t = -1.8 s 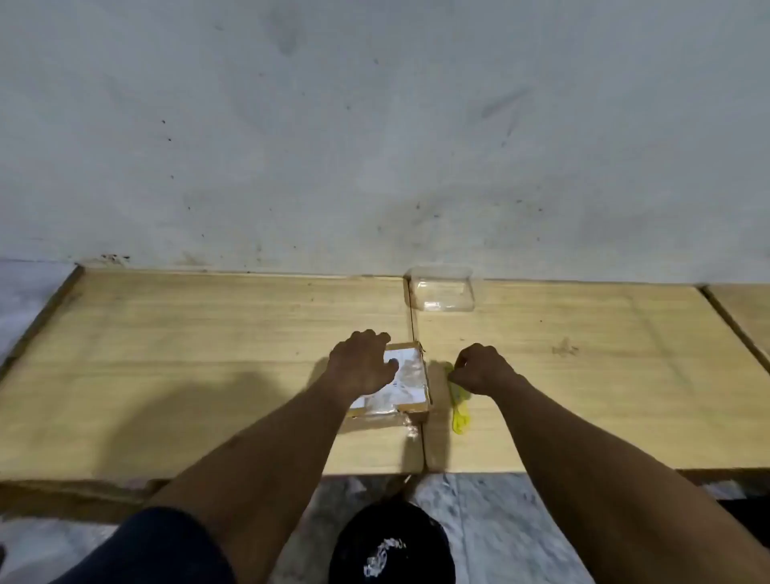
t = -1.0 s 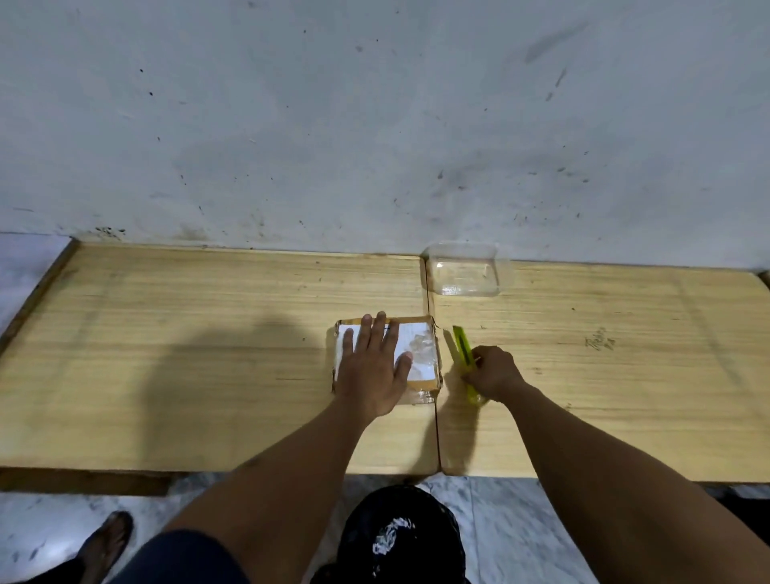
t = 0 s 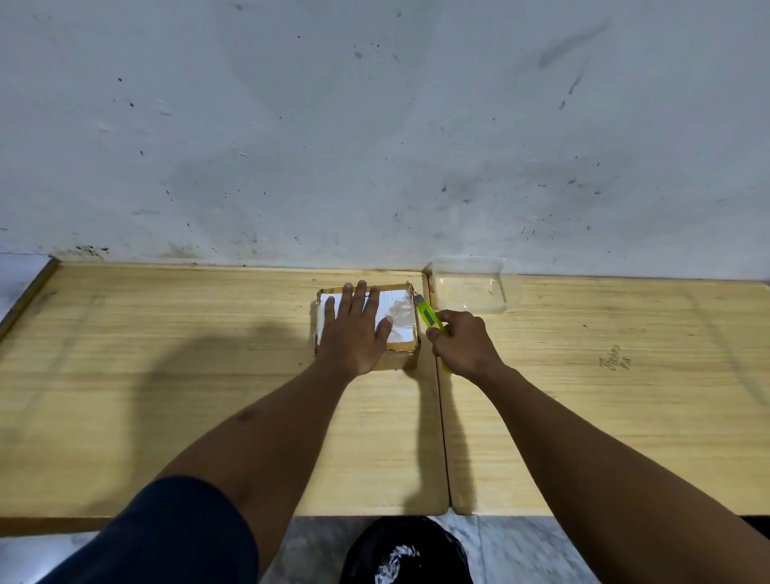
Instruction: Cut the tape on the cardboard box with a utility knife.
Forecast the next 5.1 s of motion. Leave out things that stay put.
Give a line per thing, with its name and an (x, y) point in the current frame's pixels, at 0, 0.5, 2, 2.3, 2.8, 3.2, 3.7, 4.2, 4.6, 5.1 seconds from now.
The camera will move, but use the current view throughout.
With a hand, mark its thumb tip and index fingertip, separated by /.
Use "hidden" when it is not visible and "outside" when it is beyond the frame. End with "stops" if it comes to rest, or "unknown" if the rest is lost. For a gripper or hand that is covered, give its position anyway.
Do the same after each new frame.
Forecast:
yellow-green utility knife: (434, 325) (435, 320) (429, 318) (430, 322) (431, 341) (434, 356) (456, 339) (451, 328) (437, 333) (435, 320)
left hand: (386, 317)/(373, 286) (386, 316)/(373, 285) (386, 313)/(371, 285) (387, 314)/(372, 285) (388, 314)/(375, 287) (390, 315)/(376, 286) (376, 326)/(382, 298) (390, 319)/(371, 292) (391, 319)/(388, 294) (398, 317)/(386, 290)
right hand: (434, 328)/(430, 321) (436, 326)/(431, 317) (434, 331)/(423, 301) (434, 337)/(427, 308) (438, 357)/(422, 331) (443, 370)/(427, 358) (462, 347)/(447, 330) (454, 339)/(445, 312) (439, 345)/(433, 311) (437, 331)/(430, 300)

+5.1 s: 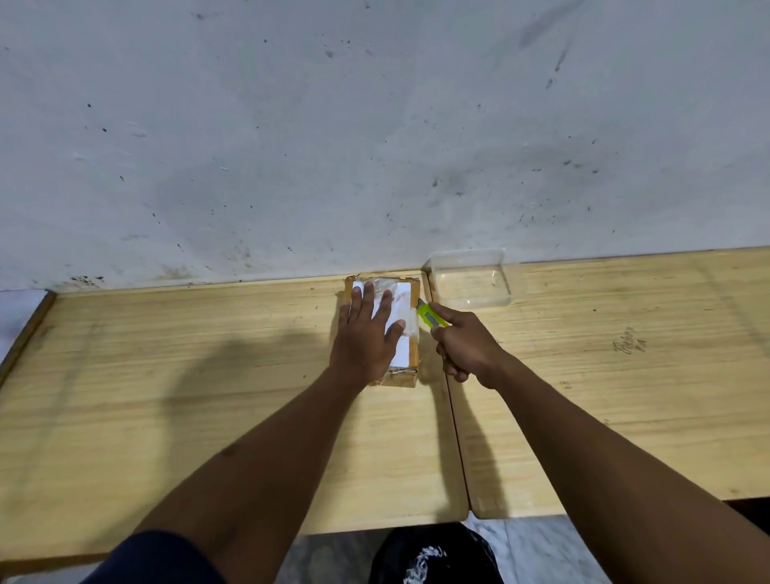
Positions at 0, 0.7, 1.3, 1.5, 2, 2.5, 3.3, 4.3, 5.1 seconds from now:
yellow-green utility knife: (437, 321) (437, 330) (434, 370) (439, 385) (475, 357) (463, 334) (454, 328) (433, 327) (439, 367)
right hand: (440, 332)/(430, 300) (448, 337)/(430, 306) (442, 373)/(421, 340) (447, 391)/(428, 354) (479, 364)/(463, 328) (469, 345)/(455, 324) (458, 339)/(447, 302) (435, 341)/(425, 304) (444, 375)/(427, 340)

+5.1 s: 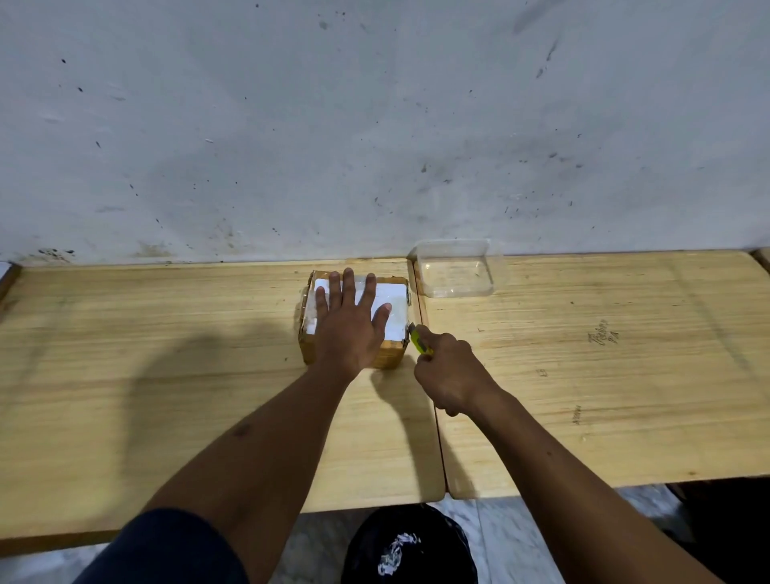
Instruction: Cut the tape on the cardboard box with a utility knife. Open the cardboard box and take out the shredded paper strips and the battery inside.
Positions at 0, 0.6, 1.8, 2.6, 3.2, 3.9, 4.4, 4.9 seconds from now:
cardboard box with white label: (356, 317) (356, 316) (333, 326) (343, 314) (347, 294) (349, 285) stops
yellow-green utility knife: (422, 344) (472, 351) (458, 378) stops
left hand: (384, 304)/(368, 273) (408, 313)/(376, 277) (270, 306)/(286, 303) (258, 277)/(299, 276) (294, 261)/(289, 251) (293, 255)/(292, 244) (290, 255)/(295, 243) (268, 314)/(273, 302)
right hand: (427, 357)/(411, 324) (472, 364)/(469, 328) (337, 342)/(342, 284) (360, 263)/(378, 256) (357, 272)/(371, 234) (341, 313)/(339, 295) (330, 309)/(331, 292) (321, 334)/(309, 278)

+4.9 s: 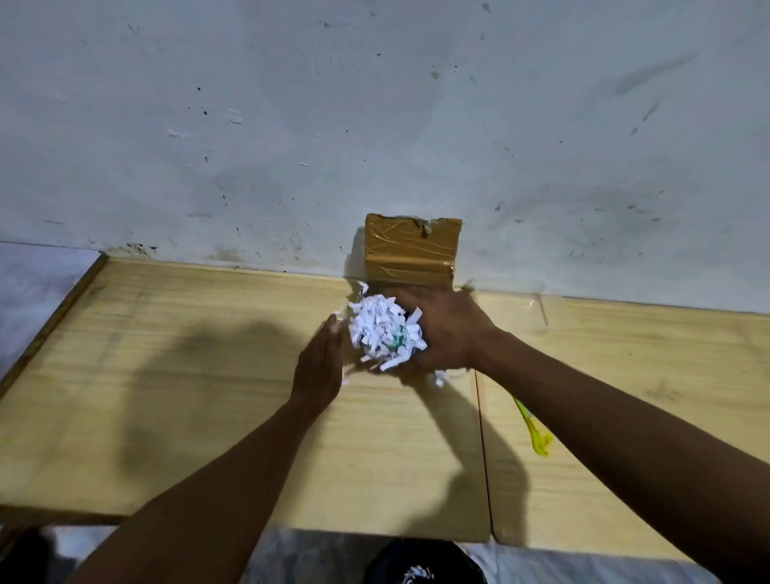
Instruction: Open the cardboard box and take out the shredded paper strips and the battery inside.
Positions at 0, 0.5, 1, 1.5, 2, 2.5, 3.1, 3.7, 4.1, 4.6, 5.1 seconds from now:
bunch of shredded white paper: (385, 330) (401, 443) (399, 445) (446, 456) (394, 434) (332, 408) (314, 402) stops
bundle of brown and teal battery packs: hidden hidden hidden hidden (430, 444) (430, 444) (422, 440) (412, 434) (409, 430) (506, 373) (573, 391)
left hand: (335, 331)/(337, 318) (363, 444)/(352, 405) (358, 448)/(353, 405) (437, 459)/(440, 423) (381, 412)/(379, 384) (349, 408)/(352, 383) (380, 414)/(372, 378) stops
right hand: (392, 358)/(384, 302) (415, 471)/(403, 397) (412, 480)/(403, 395) (465, 448)/(457, 415) (463, 428)/(457, 395) (492, 423)/(483, 417) (438, 452)/(424, 414) (414, 442)/(411, 406) (411, 450)/(407, 411) (508, 396)/(505, 362) (552, 400)/(610, 372)

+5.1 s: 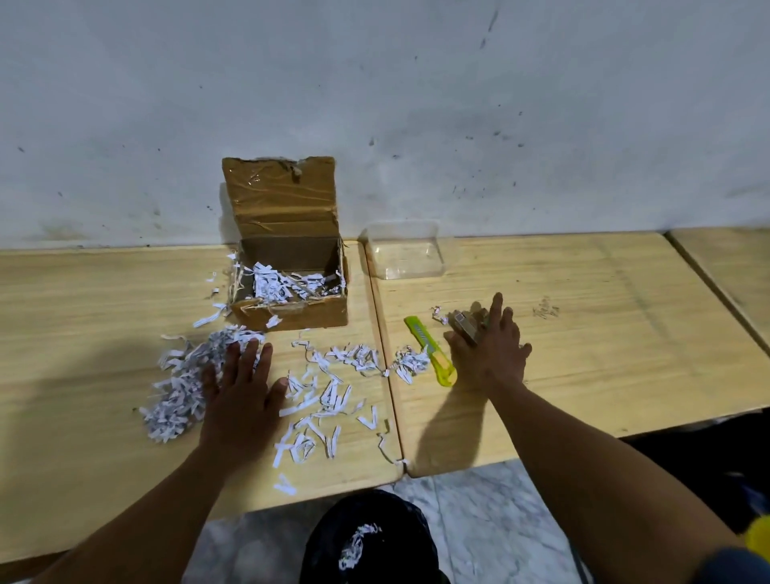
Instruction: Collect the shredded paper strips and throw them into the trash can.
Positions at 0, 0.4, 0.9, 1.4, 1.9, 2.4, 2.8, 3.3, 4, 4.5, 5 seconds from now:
bunch of shredded white paper: (195, 380) (195, 380) (234, 375) (243, 384) (239, 392) (243, 389) (261, 397) (244, 398) (267, 400) (292, 401) (294, 396)
bundle of brown and teal battery packs: (470, 321) (475, 324) (488, 337) stops
left hand: (280, 378)/(266, 343) (280, 378)/(267, 344) (225, 352)/(217, 326) (223, 345)/(225, 331) (230, 324)/(235, 321) (228, 338)/(230, 318) (231, 357)/(238, 335) (204, 296)/(200, 274) (209, 375)/(218, 355) (286, 511)/(259, 378) (295, 461)/(270, 348)
right hand: (452, 333)/(499, 297) (457, 330)/(487, 307) (434, 331)/(429, 315) (391, 361)/(383, 350) (365, 364)/(357, 345) (326, 370)/(333, 335) (324, 360)/(317, 339) (341, 362)/(326, 341) (336, 393)/(329, 369) (347, 491)/(343, 383) (312, 470)/(322, 360)

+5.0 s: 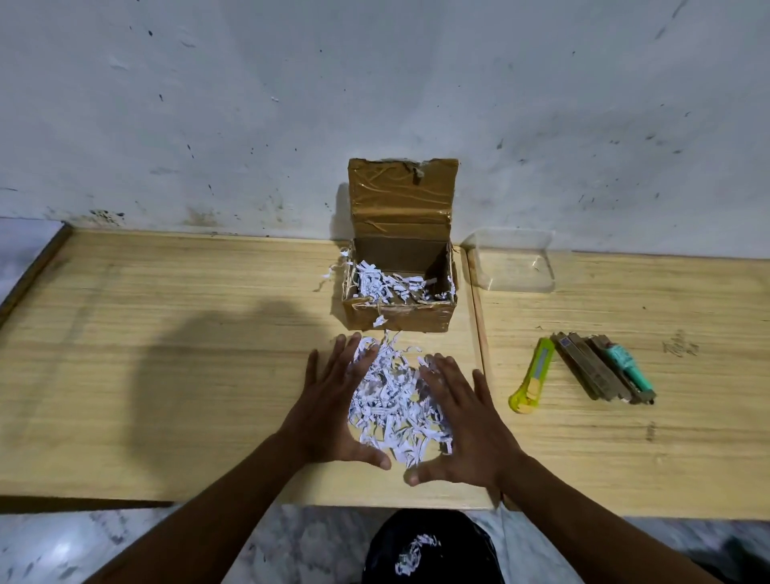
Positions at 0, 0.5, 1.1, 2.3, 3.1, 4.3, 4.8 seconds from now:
bunch of shredded white paper: (395, 400) (390, 376) (401, 418) outside outside stops
single white paper strip: hidden hidden (391, 356) (391, 356) (391, 356) hidden outside
left hand: (392, 466)/(374, 347) (392, 407)/(389, 349) (390, 426)/(387, 415) outside (375, 381)/(358, 354) (455, 436)/(438, 386) (482, 445)/(468, 396)
right hand: (409, 479)/(423, 367) (401, 405)/(401, 354) (412, 433)/(406, 411) outside (468, 428)/(456, 396) (465, 521)/(469, 524) outside

